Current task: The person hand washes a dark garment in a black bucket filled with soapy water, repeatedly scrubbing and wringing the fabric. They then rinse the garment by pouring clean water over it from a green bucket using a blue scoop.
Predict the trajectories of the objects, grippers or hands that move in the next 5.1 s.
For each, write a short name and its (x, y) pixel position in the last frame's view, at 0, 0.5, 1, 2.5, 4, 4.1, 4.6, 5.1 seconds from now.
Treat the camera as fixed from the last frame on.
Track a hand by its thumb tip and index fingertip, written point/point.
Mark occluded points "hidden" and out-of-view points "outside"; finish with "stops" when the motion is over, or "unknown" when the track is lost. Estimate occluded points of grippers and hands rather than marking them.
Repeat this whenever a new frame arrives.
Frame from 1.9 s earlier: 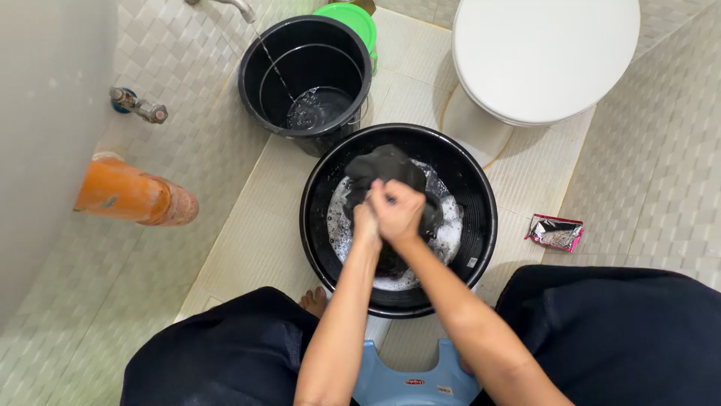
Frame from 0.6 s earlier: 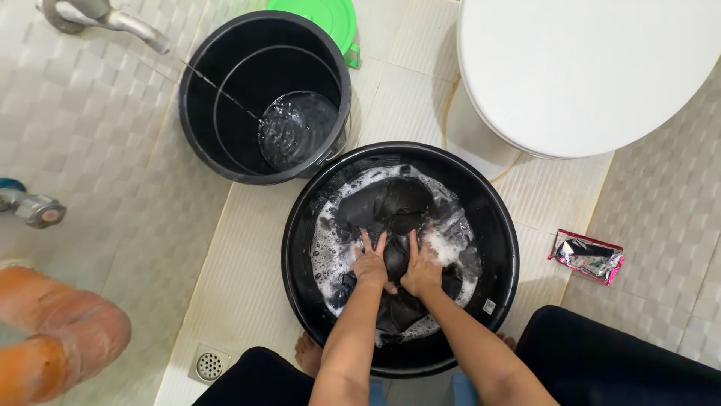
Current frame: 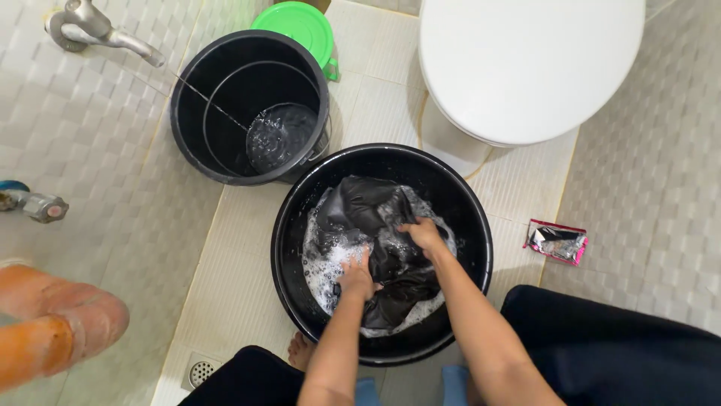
dark gray garment: (381, 242) (384, 251) (375, 280) (402, 249) (391, 254) (407, 258) (387, 263) (371, 244)
left hand: (382, 288)/(364, 244) (417, 268)/(369, 183) (325, 209)/(314, 205) (363, 188)/(382, 191) (370, 211)/(382, 221) (349, 200)/(360, 217) (360, 208)/(360, 199) (286, 177)/(305, 185)
right hand: (401, 227)/(413, 219) (388, 202)/(389, 187) (418, 212)/(402, 176) (440, 175)/(460, 163) (380, 212)/(394, 235) (360, 235)/(376, 254) (418, 222)/(413, 209) (419, 208)/(416, 196)

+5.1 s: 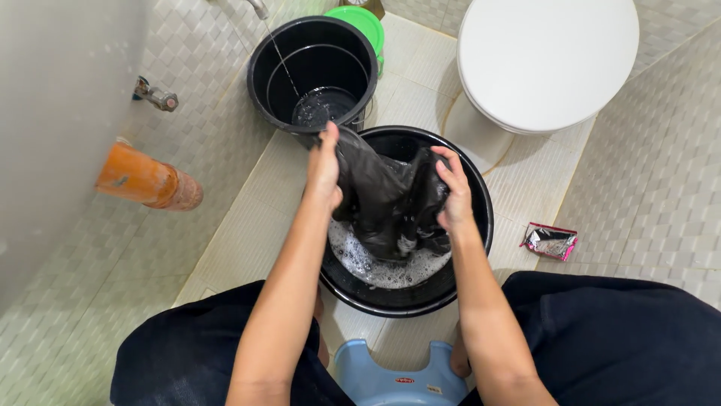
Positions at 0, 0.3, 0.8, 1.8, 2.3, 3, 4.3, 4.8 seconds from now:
dark gray garment: (389, 194) (390, 215) (397, 218) (387, 235) (381, 234) (376, 193) (388, 217) (399, 206)
left hand: (336, 128)/(348, 139) (388, 172)/(396, 177) (382, 180)/(387, 194) (381, 226)/(393, 200) (363, 203)/(372, 188) (349, 122)/(344, 125) (386, 179)/(398, 193) (362, 165)/(368, 168)
right hand: (430, 172)/(430, 163) (386, 167)/(391, 187) (401, 174)/(399, 195) (401, 231)/(398, 216) (412, 227)/(406, 207) (427, 236)/(436, 232) (409, 172)/(405, 159) (349, 195)/(359, 210)

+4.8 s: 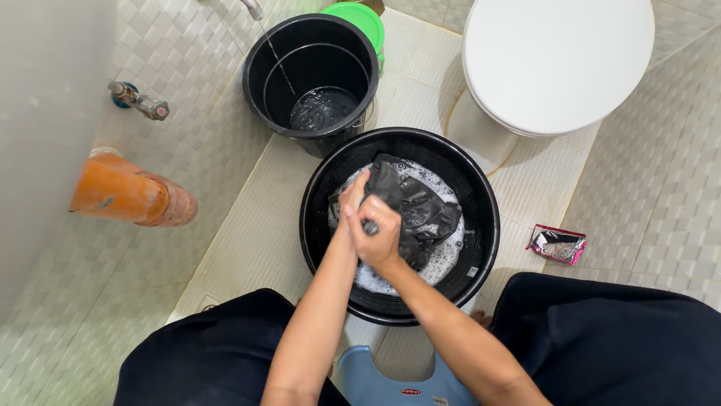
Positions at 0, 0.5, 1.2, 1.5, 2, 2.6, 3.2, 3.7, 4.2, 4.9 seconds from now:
dark gray garment: (406, 212) (400, 217) (396, 213) (402, 180) (391, 216) (399, 206) (400, 209) (390, 182) (394, 208) (398, 202)
left hand: (367, 169)/(372, 172) (387, 190)/(399, 202) (369, 221)/(370, 215) (312, 169)/(354, 165) (380, 201)/(389, 205) (365, 186)/(358, 193) (395, 199)/(395, 190) (333, 169)/(342, 155) (373, 195)/(385, 196) (367, 166)/(376, 167)
right hand: (355, 204)/(366, 218) (397, 177)/(398, 195) (436, 213)/(435, 208) (512, 168)/(486, 129) (389, 180)/(394, 191) (449, 167)/(473, 168) (421, 230)/(433, 199) (481, 174)/(475, 159) (379, 176)/(393, 180) (459, 155)/(458, 144)

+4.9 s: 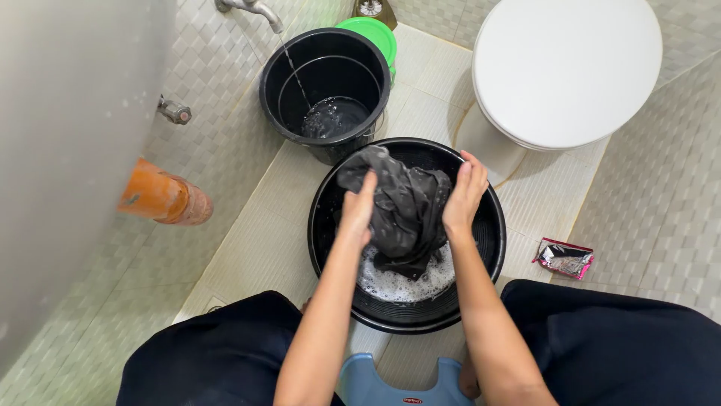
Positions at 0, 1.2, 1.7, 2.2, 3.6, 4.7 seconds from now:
dark gray garment: (403, 209) (394, 216) (408, 221) (392, 245) (435, 180) (417, 226)
left hand: (374, 172)/(382, 173) (387, 183)/(395, 189) (409, 185)/(410, 192) (389, 246)/(385, 240) (417, 129)/(411, 114) (400, 182)/(408, 193)
right hand: (464, 164)/(463, 153) (392, 187)/(400, 198) (436, 163)/(438, 180) (411, 249)/(416, 221) (474, 179)/(471, 158) (409, 188)/(413, 206)

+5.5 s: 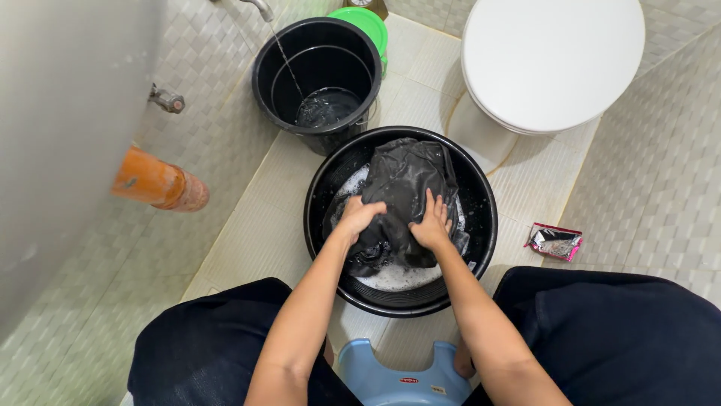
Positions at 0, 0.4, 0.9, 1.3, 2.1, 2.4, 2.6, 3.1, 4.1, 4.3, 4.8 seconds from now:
dark gray garment: (403, 201) (398, 202) (406, 197) (403, 202) (391, 194) (390, 197) (390, 199) (401, 206) (388, 208) (379, 205) (380, 196)
left hand: (384, 211)/(385, 209) (368, 170)/(379, 176) (373, 164)/(384, 182) (374, 167)/(376, 172) (365, 171)/(367, 187) (368, 153)/(378, 172) (386, 171)/(390, 173) (365, 170)/(373, 169) (368, 168)/(330, 168) (403, 189)/(394, 181) (375, 161)/(370, 148)
right hand: (410, 226)/(429, 189) (402, 188)/(406, 182) (377, 196)/(383, 208) (474, 175)/(475, 171) (418, 179)/(419, 154) (400, 173)/(397, 174) (397, 196)/(411, 167) (363, 206)/(364, 204) (430, 161)/(430, 161) (406, 172)/(390, 159) (430, 170)/(423, 169)

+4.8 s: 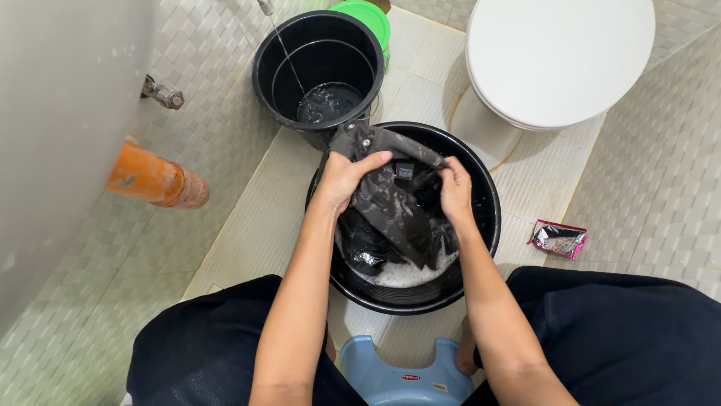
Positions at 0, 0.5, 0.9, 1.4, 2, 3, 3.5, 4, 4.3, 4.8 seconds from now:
dark gray garment: (389, 194) (386, 201) (388, 203) (404, 199) (391, 185) (403, 194) (396, 192) (389, 188) (386, 201) (393, 202)
left hand: (386, 158)/(381, 144) (380, 182)/(389, 183) (385, 172)/(397, 184) (409, 221)/(408, 212) (366, 157)/(361, 148) (431, 204)/(412, 182) (382, 156)/(389, 160) (358, 148)/(373, 150) (364, 185)/(377, 184) (380, 184)/(384, 193)
right hand: (440, 168)/(432, 167) (381, 175)/(390, 187) (391, 173)/(395, 188) (441, 165)/(462, 138) (407, 185)/(416, 160) (441, 146)/(450, 148) (425, 214)/(435, 183) (437, 180)/(439, 159) (370, 207)/(360, 185) (411, 190)/(402, 174)

